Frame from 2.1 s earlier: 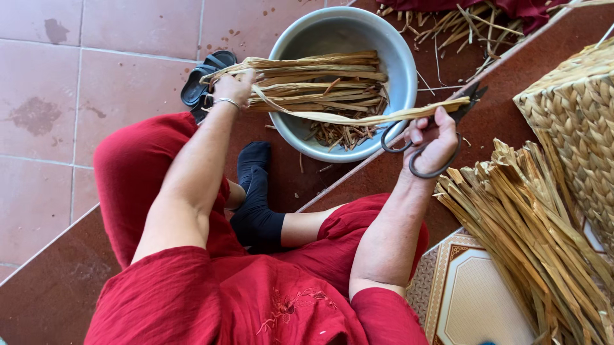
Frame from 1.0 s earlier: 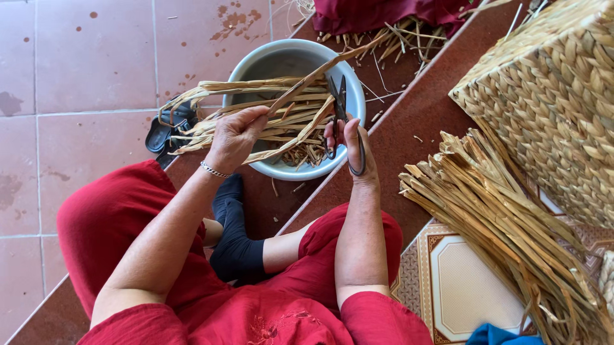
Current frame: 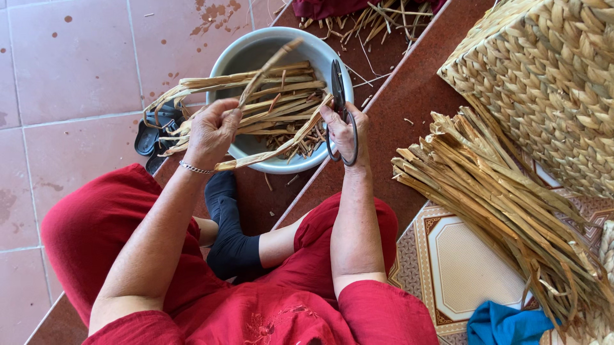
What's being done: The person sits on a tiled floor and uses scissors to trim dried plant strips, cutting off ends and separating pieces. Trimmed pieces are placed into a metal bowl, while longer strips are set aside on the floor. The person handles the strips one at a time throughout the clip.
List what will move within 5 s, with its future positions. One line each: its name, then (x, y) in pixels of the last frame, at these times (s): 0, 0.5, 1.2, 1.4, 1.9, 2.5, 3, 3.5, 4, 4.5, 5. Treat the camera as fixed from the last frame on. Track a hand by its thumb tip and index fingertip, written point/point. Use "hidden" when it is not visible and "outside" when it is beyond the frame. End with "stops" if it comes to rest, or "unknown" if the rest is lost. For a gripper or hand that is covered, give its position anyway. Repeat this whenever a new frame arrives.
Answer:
black metal scissors: (340, 108) (359, 111) (352, 124) (357, 126) (362, 121) (369, 112) (364, 112) (356, 102) (321, 109) (305, 114) (283, 128)
dried plant strip: (248, 91) (283, 125) (555, 212) (568, 238) hidden hidden hidden hidden hidden hidden hidden
dried plant strip: hidden hidden hidden hidden hidden hidden (261, 118) (263, 125) (221, 152) (237, 172) (237, 179)
left hand: (241, 111)/(240, 98) (276, 141)/(282, 140) (484, 184)/(523, 188) (463, 200)/(490, 194) (363, 90)/(371, 82) (262, 93)/(258, 82) (270, 121)/(264, 118) (268, 130)/(267, 129) (294, 123)/(295, 120) (273, 96)/(279, 94) (268, 102)/(271, 101)
right hand: (328, 106)/(328, 114) (350, 102)/(342, 108) (352, 104)/(341, 105) (358, 109)/(348, 112) (358, 103)/(343, 115) (368, 98)/(356, 100) (361, 96)/(352, 104) (334, 100)/(342, 91) (294, 114)/(308, 100) (300, 116)/(292, 98) (273, 126)/(276, 112)

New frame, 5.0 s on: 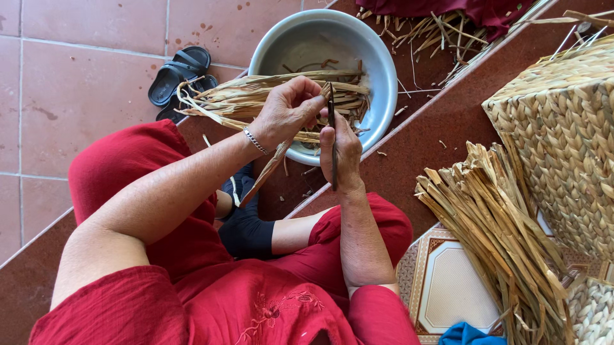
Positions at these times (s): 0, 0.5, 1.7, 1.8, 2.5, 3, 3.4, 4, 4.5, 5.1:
black metal scissors: (332, 129) (332, 131) (430, 144) (430, 143) (367, 122) (360, 129) (366, 123) (391, 122) (360, 119) (437, 132)
dried plant strip: (269, 168) (266, 165) (352, 108) (342, 103) (283, 84) (288, 93) (284, 96) (284, 56) (338, 50) (398, 127)
left hand: (321, 98)/(322, 97) (321, 98)/(321, 101) (270, 52)/(269, 52) (234, 24)/(233, 22) (290, 65)/(294, 77) (300, 85)/(300, 94) (291, 80)/(292, 88) (273, 51)/(278, 44) (323, 62)/(320, 41) (350, 130)/(345, 141)
right hand: (328, 128)/(325, 109) (328, 126)/(322, 124) (448, 126)/(436, 124) (450, 126)/(439, 125) (378, 125)/(357, 107) (366, 129)/(344, 116) (357, 122)/(351, 110) (385, 109)/(383, 104) (329, 129)/(346, 102) (439, 122)/(440, 115)

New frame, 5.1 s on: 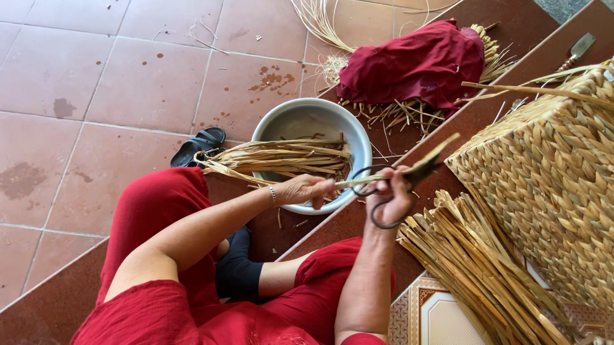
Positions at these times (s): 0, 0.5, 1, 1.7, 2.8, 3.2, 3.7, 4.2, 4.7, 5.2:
black metal scissors: (401, 182) (429, 193) (370, 206) (357, 188) (382, 176) (389, 174) (357, 172) (337, 175) (326, 179) (345, 176)
dried plant strip: (369, 179) (350, 181) (447, 122) (492, 272) hidden hidden hidden hidden hidden hidden
dried plant strip: hidden hidden hidden hidden (307, 144) (299, 185) (283, 195) (267, 209) (276, 190) (281, 197)
left hand: (330, 183)/(329, 195) (281, 189)/(281, 192) (418, 167)/(438, 125) (443, 248)/(472, 244) (304, 148)/(303, 144) (293, 193)/(294, 182) (329, 179)/(328, 171) (315, 159)/(319, 156) (314, 155)/(317, 156) (320, 173)/(326, 153)
right hand: (400, 173)/(401, 169) (433, 176)/(424, 176) (376, 178)/(371, 179) (348, 185)/(356, 189) (373, 167)/(374, 169) (372, 167)/(382, 161) (334, 171)/(345, 165) (334, 172)/(326, 164) (325, 175)/(318, 177) (331, 171)/(331, 171)

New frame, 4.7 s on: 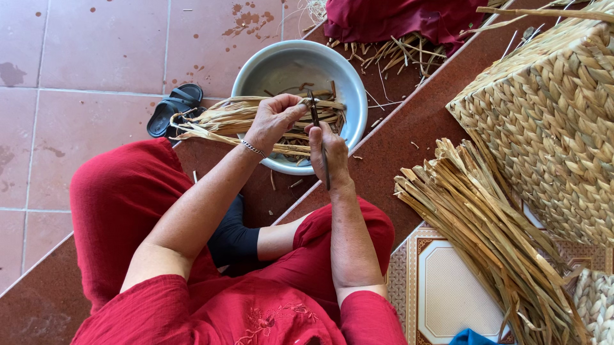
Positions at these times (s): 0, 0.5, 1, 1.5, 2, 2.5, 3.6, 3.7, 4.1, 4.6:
black metal scissors: (318, 132) (339, 128) (375, 131) (351, 130) (352, 130) (357, 131) (368, 146) (371, 143) (365, 147) (367, 148)
dried plant strip: (264, 149) (270, 156) (245, 95) (208, 42) (274, 101) (276, 99) (373, 113) (372, 111) (324, 88) (514, 250)
left hand: (303, 106)/(306, 107) (311, 126)/(316, 103) (270, 94)/(270, 88) (208, 21)/(214, 8) (274, 108)/(280, 97) (275, 104)/(280, 92) (315, 147)/(322, 132) (308, 151)/(313, 144) (329, 98)/(332, 86) (452, 208)/(476, 216)
right hand: (316, 129)/(309, 131) (323, 123)/(322, 124) (372, 115)/(364, 117) (345, 117)/(351, 120) (350, 124)/(344, 108) (354, 121)/(343, 120) (358, 133)/(354, 128) (362, 133)/(357, 126) (370, 130)/(358, 123) (370, 130)/(360, 125)

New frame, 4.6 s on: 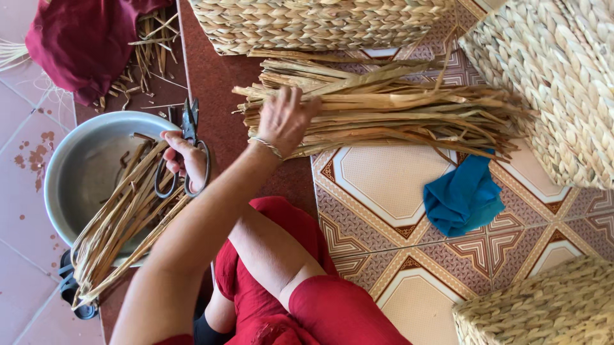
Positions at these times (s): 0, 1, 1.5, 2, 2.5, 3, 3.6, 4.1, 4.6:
black metal scissors: (188, 144) (196, 120) (191, 116) (144, 141) (126, 175) (129, 183) (141, 158) (175, 128) (163, 131)
dried plant strip: hidden hidden (118, 186) (101, 233) (128, 268) (131, 270) (129, 249) (31, 227) outside
left hand: (300, 105)/(320, 90) (120, 173)/(115, 169) (124, 188)/(120, 187) (124, 188)/(110, 177) (82, 174)/(95, 166) (90, 175)/(105, 173) (128, 180)/(111, 175) (26, 202)/(39, 194) outside
right hand: (165, 133)/(158, 136) (177, 109)/(179, 110) (164, 120)/(175, 108) (129, 164)/(122, 142) (112, 179)/(108, 172) (110, 188)/(123, 180) (123, 163)/(130, 168) (159, 116)/(157, 125) (146, 133)/(150, 138)

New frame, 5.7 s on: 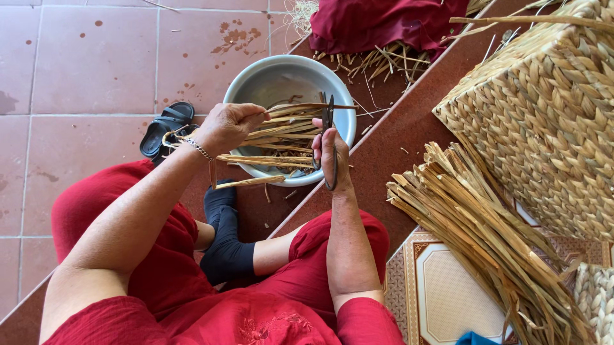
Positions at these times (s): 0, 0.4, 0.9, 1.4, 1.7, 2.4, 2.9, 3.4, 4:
black metal scissors: (328, 134) (332, 136) (301, 150) (361, 147) (341, 149) (344, 149) (358, 160) (365, 151) (373, 144)
dried plant strip: (254, 115) (250, 115) (306, 63) (359, 132) (349, 127) (556, 282) hidden hidden hidden
left hand: (263, 118)/(266, 114) (261, 117)/(264, 113) (314, 66)/(325, 66) (288, 159)/(291, 141) (268, 138)/(272, 129) (487, 211)/(503, 216) (404, 127)/(418, 122) (277, 115)/(273, 114) (279, 144)/(278, 136)
right hand: (333, 130)/(315, 122) (333, 128)/(318, 137) (285, 160)/(285, 142) (356, 135)/(345, 131) (367, 141)/(333, 129) (351, 135)/(332, 129) (353, 139)/(340, 136) (370, 139)/(356, 135) (356, 132)/(362, 127)

